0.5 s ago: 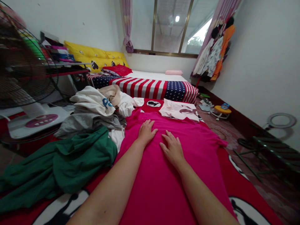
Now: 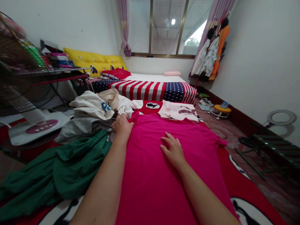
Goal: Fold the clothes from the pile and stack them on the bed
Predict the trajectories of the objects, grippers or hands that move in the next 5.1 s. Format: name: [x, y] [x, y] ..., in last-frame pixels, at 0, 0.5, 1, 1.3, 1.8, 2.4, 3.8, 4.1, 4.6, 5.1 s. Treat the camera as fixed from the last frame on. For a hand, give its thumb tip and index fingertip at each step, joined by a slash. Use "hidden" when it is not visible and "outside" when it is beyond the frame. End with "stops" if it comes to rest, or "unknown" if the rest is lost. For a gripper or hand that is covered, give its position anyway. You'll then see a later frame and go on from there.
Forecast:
magenta T-shirt: [163, 166] [163, 167] [161, 184] [160, 187] [161, 186] [174, 172] [179, 160] [176, 156] [175, 159] [178, 173]
left hand: [133, 123]/[127, 119] [155, 124]/[153, 117] [141, 153]/[137, 150] [107, 212]/[104, 202] [99, 214]/outside outside [167, 142]/[161, 132] stops
right hand: [161, 145]/[160, 139] [161, 144]/[161, 137] [161, 142]/[161, 136] [161, 142]/[161, 137] [155, 131]/[161, 122] [173, 126]/[172, 123] [179, 118]/[179, 116] [156, 114]/[157, 110] [154, 114]/[155, 113] [168, 136]/[168, 129]

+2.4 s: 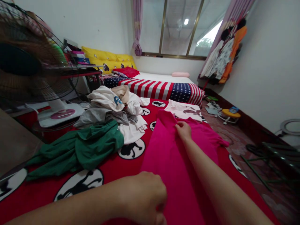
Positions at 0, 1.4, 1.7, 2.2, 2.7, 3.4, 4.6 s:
magenta T-shirt: [174, 161] [179, 155] [177, 151] [176, 153] [177, 165] [179, 165] [173, 176]
left hand: [165, 212]/[161, 216] [169, 137]/[165, 128] [169, 136]/[165, 128] [169, 137]/[167, 128] [169, 136]/[167, 128] [171, 140]/[167, 131] [174, 145]/[173, 134]
right hand: [177, 123]/[176, 120] [184, 117]/[184, 114] [161, 111]/[163, 108] [159, 111]/[160, 110] [172, 132]/[172, 126] [175, 209]/[166, 213] [185, 134]/[181, 127]

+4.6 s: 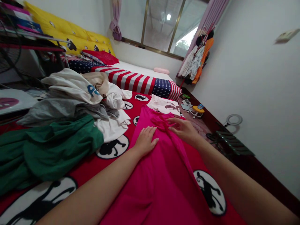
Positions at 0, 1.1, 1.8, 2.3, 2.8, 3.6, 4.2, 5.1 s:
magenta T-shirt: [157, 167] [155, 167] [156, 153] [157, 152] [159, 154] [155, 140] [154, 137] [151, 138]
left hand: [157, 139]/[156, 128] [161, 121]/[166, 118] [155, 130]/[159, 128] [153, 126]/[154, 119] [156, 129]/[154, 121] [177, 161]/[176, 142] stops
right hand: [168, 128]/[165, 121] [182, 216]/[186, 218] [161, 116]/[158, 113] [162, 110]/[161, 106] [173, 118]/[174, 116] [168, 110]/[167, 110] [157, 112]/[159, 112] [149, 110]/[148, 109]

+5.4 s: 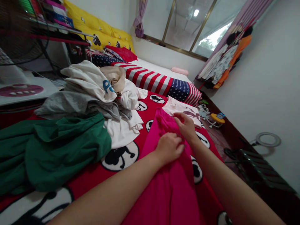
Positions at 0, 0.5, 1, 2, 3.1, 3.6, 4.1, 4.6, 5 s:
magenta T-shirt: [170, 172] [162, 177] [163, 188] [173, 143] [167, 197] [161, 187] [169, 201] [164, 184] [166, 191]
left hand: [184, 147]/[182, 143] [173, 140]/[168, 126] [142, 168]/[152, 159] [166, 123]/[159, 126] [146, 152]/[141, 145] [142, 145]/[140, 146] [173, 146]/[171, 148] [148, 137]/[150, 127] [187, 156]/[190, 139]
right hand: [175, 119]/[172, 116] [174, 141]/[175, 131] [200, 210]/[184, 191] [191, 140]/[189, 136] [180, 158]/[175, 151] [157, 145]/[162, 149] [175, 144]/[174, 142] [198, 145]/[198, 142] [191, 148]/[187, 147]

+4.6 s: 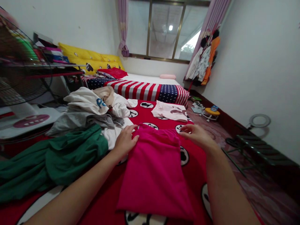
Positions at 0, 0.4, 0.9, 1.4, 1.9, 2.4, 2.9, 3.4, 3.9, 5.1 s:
magenta T-shirt: [156, 170] [157, 174] [155, 175] [155, 175] [155, 165] [156, 168] [157, 164] [156, 165] [158, 168] hidden
left hand: [138, 135]/[139, 127] [171, 144]/[172, 130] [160, 131]/[166, 121] [165, 136]/[166, 121] [155, 125]/[154, 116] [143, 132]/[142, 127] [141, 128]/[140, 120] [141, 128]/[145, 123] [154, 139]/[155, 130] [135, 119]/[141, 120]
right hand: [178, 133]/[179, 131] [173, 137]/[170, 137] [168, 138]/[174, 142] [166, 142]/[161, 140] [169, 132]/[168, 131] [170, 136]/[171, 136] [175, 132]/[177, 127] [160, 137]/[158, 133] [158, 141]/[158, 131] unknown

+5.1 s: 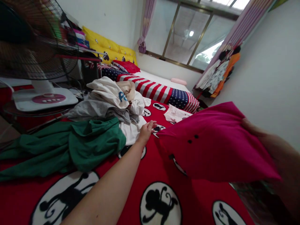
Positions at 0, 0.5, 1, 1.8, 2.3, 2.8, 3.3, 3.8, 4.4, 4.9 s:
green shirt: [75, 145] [75, 145] [75, 145] [75, 145] [82, 145] [97, 104] [135, 147] [141, 153] [172, 145] [167, 147]
left hand: [153, 120]/[157, 122] [159, 125]/[161, 128] [160, 125]/[161, 129] [160, 138]/[163, 137] [104, 139]/[105, 127] [137, 19]/[136, 15] [181, 179]/[184, 175] [132, 147]/[129, 144] [118, 86]/[104, 82] [154, 113]/[154, 107]

